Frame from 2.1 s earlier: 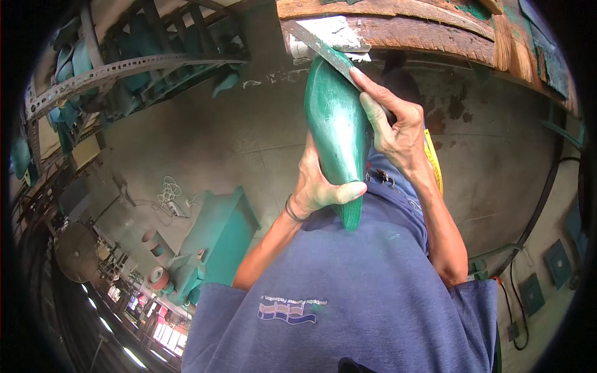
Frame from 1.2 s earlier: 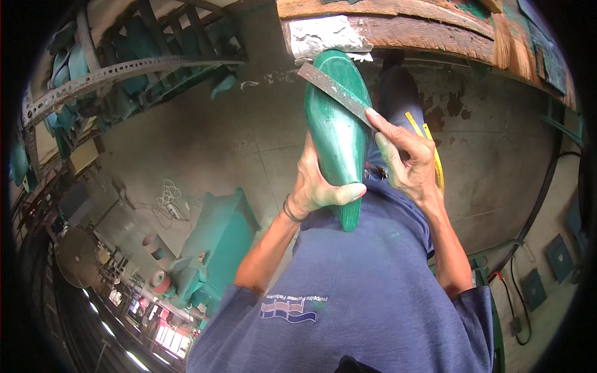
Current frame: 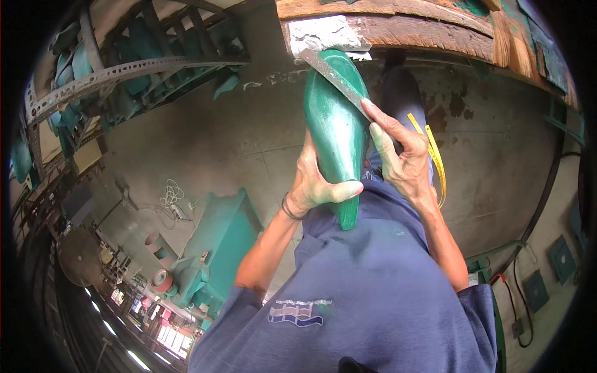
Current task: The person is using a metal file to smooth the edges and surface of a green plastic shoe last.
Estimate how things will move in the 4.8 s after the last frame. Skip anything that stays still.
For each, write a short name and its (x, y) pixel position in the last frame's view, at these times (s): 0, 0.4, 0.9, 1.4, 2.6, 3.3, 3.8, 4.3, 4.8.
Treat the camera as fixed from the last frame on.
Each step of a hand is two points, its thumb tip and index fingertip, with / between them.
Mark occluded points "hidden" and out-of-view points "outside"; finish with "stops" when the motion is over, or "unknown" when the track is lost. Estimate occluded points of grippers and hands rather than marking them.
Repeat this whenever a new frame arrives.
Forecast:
flat metal file: (354, 97) (365, 110) (355, 80) (350, 89) (336, 79) (333, 67) (349, 90) (347, 85) (334, 60)
left hand: (362, 186)/(342, 113) (361, 188)/(345, 115) (364, 187)/(346, 115) (360, 185)/(341, 113) (342, 188)/(338, 120) stops
right hand: (370, 122)/(360, 97) (380, 135)/(371, 109) (373, 118)/(365, 89) (369, 121)/(362, 95) (374, 106)/(357, 81) (372, 97)/(351, 69) (382, 113)/(361, 88) (382, 107)/(362, 83) (366, 97)/(350, 70)

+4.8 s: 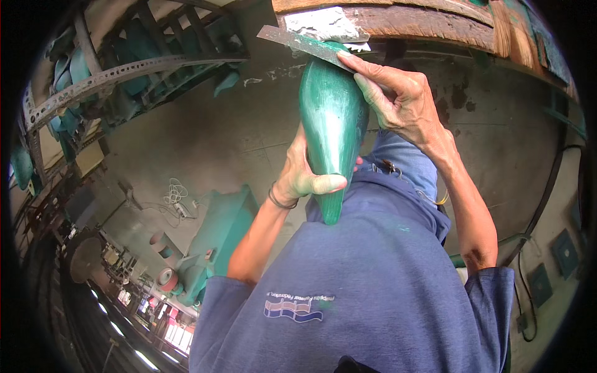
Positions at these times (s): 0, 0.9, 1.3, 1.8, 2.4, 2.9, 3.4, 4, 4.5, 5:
green plastic shoe last: (333, 129) (331, 130) (332, 131) (336, 129) (332, 132) (338, 152) (215, 186) (257, 92) (272, 93) (232, 91)
flat metal file: (326, 54) (335, 74) (336, 75) (345, 65) (352, 94) (389, 50) (392, 93) (333, 107) (378, 102) (344, 71)
left hand: (345, 182)/(336, 110) (347, 183)/(340, 111) (347, 182)/(338, 111) (349, 183)/(344, 113) (345, 181)/(351, 124) (324, 229)/(343, 129) (124, 256)/(98, 118) (222, 44)/(253, 28) (199, 70)/(226, 45) (252, 76)/(239, 47)
right hand: (361, 90)/(343, 63) (362, 99)/(348, 72) (363, 100)/(348, 74) (371, 93)/(357, 68) (379, 124)/(368, 97) (401, 68)/(374, 59) (365, 143)/(366, 140) (296, 167)/(293, 164) (335, 147)/(343, 155) (362, 118)/(359, 76)

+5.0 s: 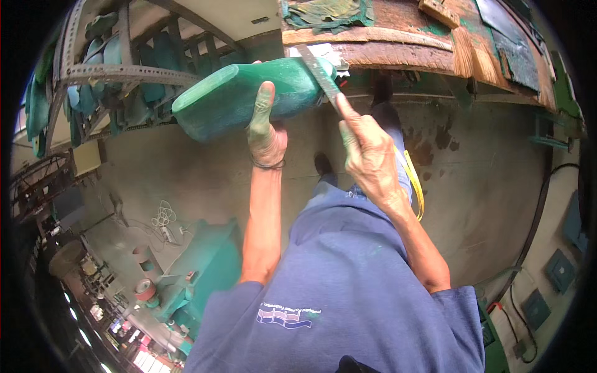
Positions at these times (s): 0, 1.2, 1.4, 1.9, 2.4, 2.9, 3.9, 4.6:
green plastic shoe last: (247, 95) (242, 85) (242, 83) (245, 80) (243, 70) (240, 70) (244, 80) (246, 90)
flat metal file: (331, 90) (325, 68) (330, 98) (326, 66) (332, 74) (346, 95) (331, 72) (332, 77)
left hand: (266, 84)/(258, 65) (259, 75)/(246, 58) (256, 75)/(243, 57) (258, 72)/(246, 54) (257, 67)/(255, 50) (255, 66)/(252, 50) (269, 73)/(253, 57) (281, 71)/(265, 61)
right hand: (344, 129)/(342, 94) (341, 106)/(334, 81) (347, 130)/(338, 101) (342, 100)/(334, 73) (350, 107)/(339, 79) (361, 124)/(348, 94) (346, 112)/(336, 79) (340, 122)/(336, 89)

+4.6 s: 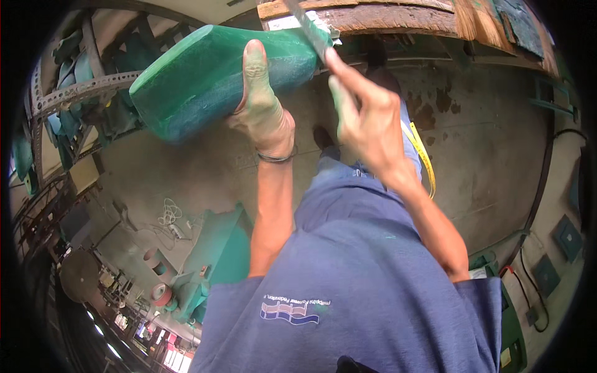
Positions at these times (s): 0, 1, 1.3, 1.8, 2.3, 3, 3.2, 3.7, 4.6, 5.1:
green plastic shoe last: (222, 77) (226, 82) (227, 83) (233, 79) (233, 84) (234, 82) (230, 82) stops
flat metal file: (322, 47) (321, 62) (314, 82) (315, 38) (309, 44) (318, 38) (316, 76) (313, 40) (312, 56) (317, 58)
left hand: (260, 49)/(239, 41) (265, 53)/(244, 44) (272, 58)/(253, 44) (270, 59)/(248, 42) (277, 61)/(250, 42) (272, 65)/(238, 44) (269, 67)/(234, 46) (262, 67)/(232, 43) (262, 66)/(238, 36) (269, 71)/(240, 37)
right hand: (337, 98)/(329, 61) (336, 85)/(330, 60) (336, 109)/(326, 79) (332, 74)/(324, 53) (327, 79)/(318, 61) (330, 74)/(322, 55) (336, 104)/(328, 77) (332, 76)/(325, 50) (331, 88)/(324, 56) (336, 84)/(329, 56)

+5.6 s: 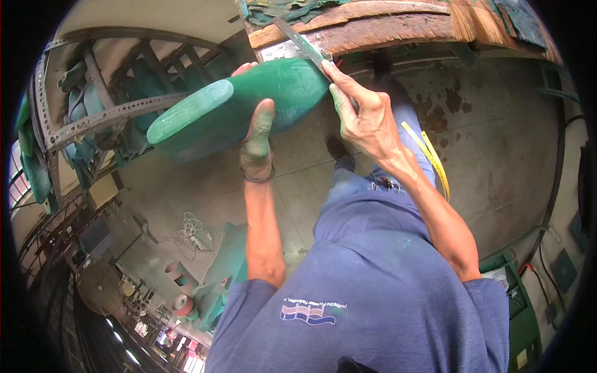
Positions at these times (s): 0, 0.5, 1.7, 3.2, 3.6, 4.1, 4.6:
green plastic shoe last: (238, 108) (229, 113) (232, 115) (235, 117) stops
flat metal file: (319, 61) (284, 76) (284, 52) (287, 50) (290, 65) (298, 110) (309, 82)
left hand: (273, 105)/(241, 71) (259, 104)/(234, 73) (271, 113)/(227, 75) (278, 116)/(223, 88) (271, 112)/(233, 78) stops
right hand: (334, 100)/(325, 70) (309, 106)/(299, 78) (306, 83)/(295, 64) (302, 85)/(293, 62) (305, 101)/(298, 73) (318, 137)/(310, 104) (325, 112)/(319, 82)

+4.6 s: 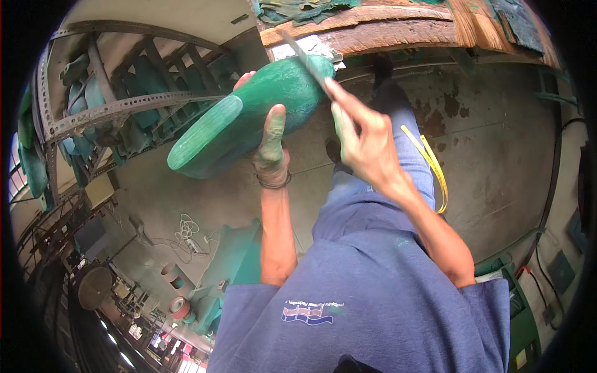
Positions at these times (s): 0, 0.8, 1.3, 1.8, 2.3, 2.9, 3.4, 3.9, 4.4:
flat metal file: (321, 80) (325, 70) (320, 92) (320, 116) (334, 68) (337, 101) (335, 75) (322, 72) (331, 113)
left hand: (285, 105)/(245, 76) (283, 103)/(243, 78) (281, 101)/(242, 79) (272, 99)/(255, 78) (273, 99)/(254, 76) (273, 101)/(239, 77) (269, 100)/(239, 71) (267, 100)/(241, 71) (275, 107)/(239, 77)
right hand: (336, 110)/(331, 80) (333, 109)/(329, 81) (333, 129)/(329, 101) (336, 146)/(331, 114) (347, 107)/(340, 83) (355, 128)/(346, 96) (356, 105)/(343, 74) (346, 110)/(334, 79) (351, 141)/(344, 109)

